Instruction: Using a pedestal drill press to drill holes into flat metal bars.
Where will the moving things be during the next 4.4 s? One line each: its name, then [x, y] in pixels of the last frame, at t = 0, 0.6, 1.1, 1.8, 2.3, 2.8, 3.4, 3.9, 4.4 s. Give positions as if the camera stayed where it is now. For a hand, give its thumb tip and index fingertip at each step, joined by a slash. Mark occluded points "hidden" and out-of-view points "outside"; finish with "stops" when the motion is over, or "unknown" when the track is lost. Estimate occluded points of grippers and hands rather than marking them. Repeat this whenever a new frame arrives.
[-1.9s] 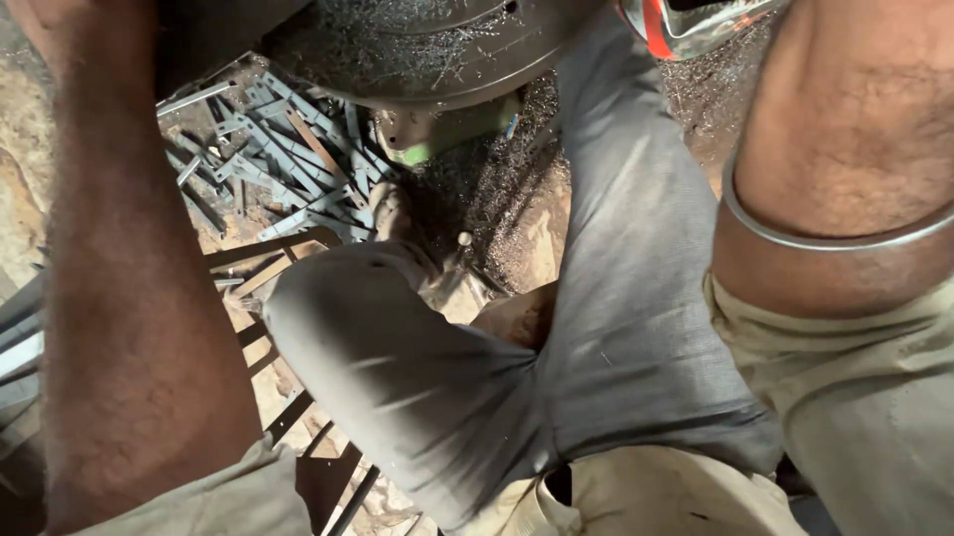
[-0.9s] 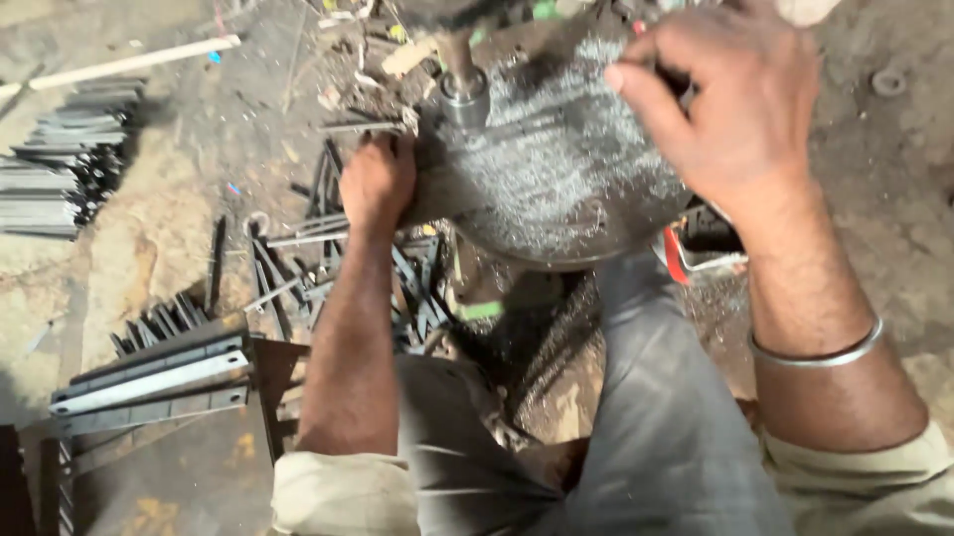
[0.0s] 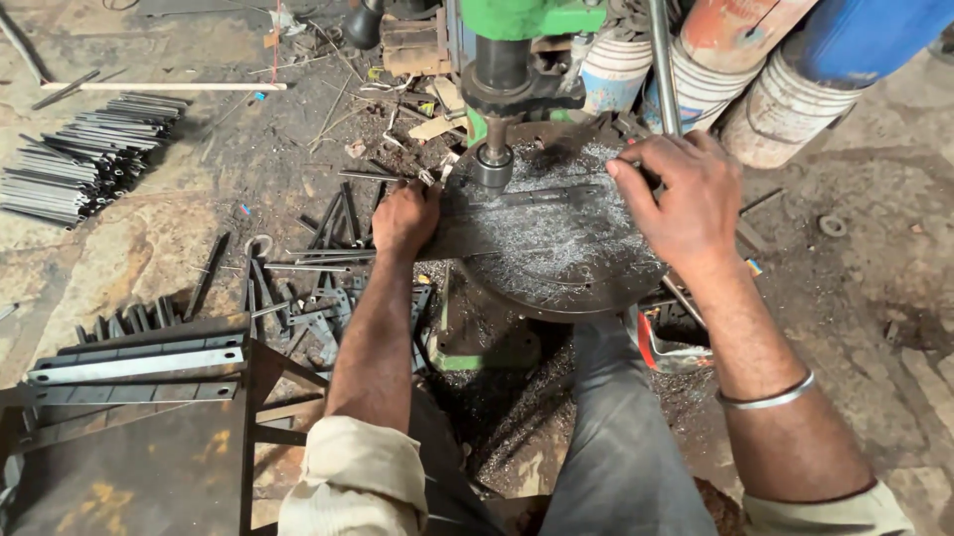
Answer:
flat metal bar: [507, 199] [507, 201] [502, 200] [501, 207] [525, 186] [521, 190] [531, 200] [529, 191] [501, 207]
drill press feed lever: [663, 77] [653, 79] [649, 79] [662, 70] [697, 1] outside outside outside outside
left hand: [437, 184]/[422, 194] [431, 178]/[419, 190] [428, 179]/[416, 193] [436, 191]/[424, 192] [442, 205]/[432, 187] [446, 205]/[443, 189] [455, 211]/[448, 197] [456, 215]/[448, 201] [460, 235]/[447, 214]
right hand: [609, 165]/[630, 163] [601, 165]/[621, 167] [597, 172]/[617, 171] [610, 169]/[635, 162] [631, 96]/[652, 78] [640, 78]/[666, 73] [659, 84]/[674, 81] [675, 56]/[691, 69] [673, 71]/[699, 76]

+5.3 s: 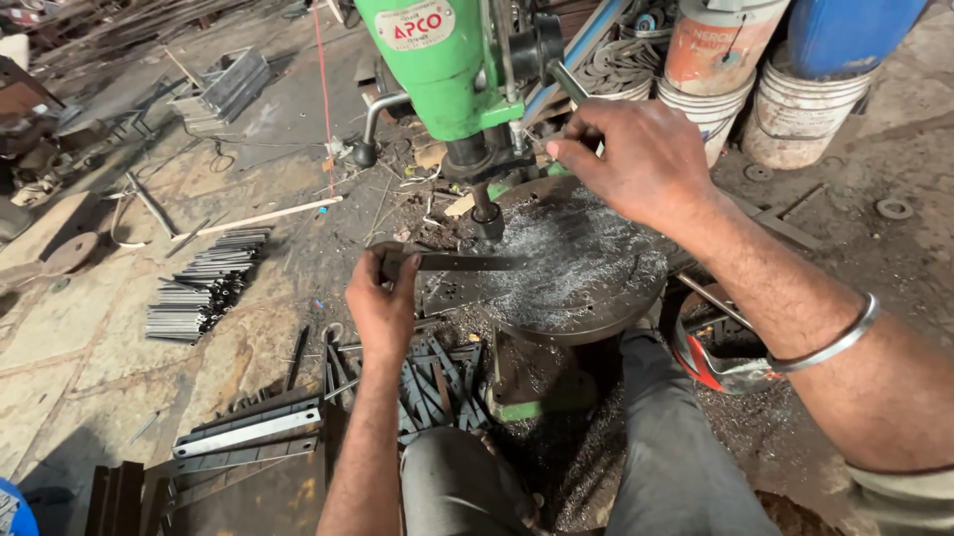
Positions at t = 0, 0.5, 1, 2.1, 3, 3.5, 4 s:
flat metal bar: [452, 262] [470, 241] [467, 268] [445, 273] [458, 267] stops
left hand: [414, 260]/[399, 252] [472, 236]/[463, 229] [472, 272]/[474, 265] [454, 277]/[452, 259] [460, 271]/[454, 260] stops
right hand: [552, 149]/[578, 149] [549, 139]/[577, 139] [553, 139]/[584, 140] [555, 146]/[587, 139] [556, 156]/[585, 150] [554, 158]/[581, 154] [559, 170]/[585, 166]

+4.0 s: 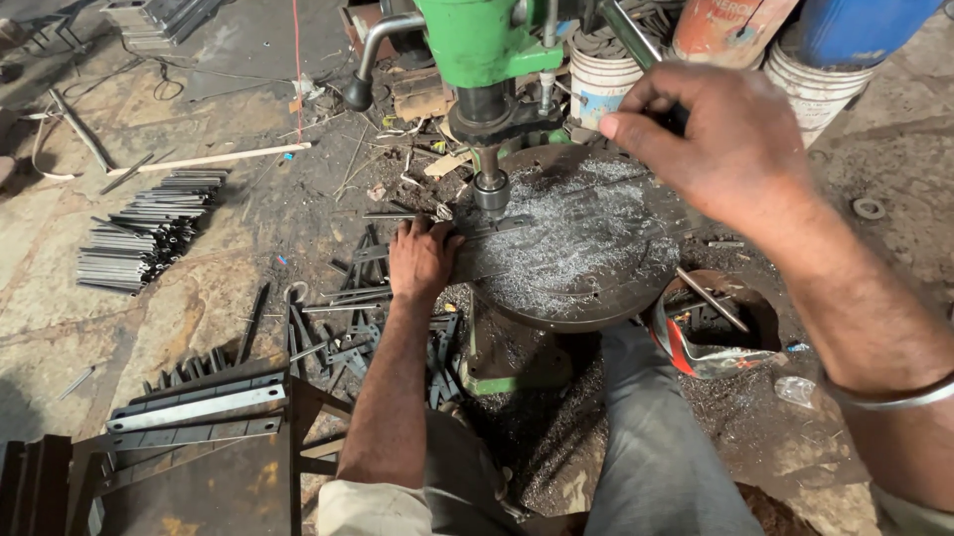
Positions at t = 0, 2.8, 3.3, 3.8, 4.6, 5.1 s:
flat metal bar: [456, 234] [447, 210] [405, 217] [413, 224] [433, 243] [439, 244]
drill press feed lever: [635, 42] hidden hidden hidden [718, 3] outside
left hand: [463, 237]/[448, 225] [454, 215]/[448, 217] [449, 175]/[450, 176] [349, 210]/[355, 214] [348, 250]/[381, 228] [396, 230]/[427, 216]

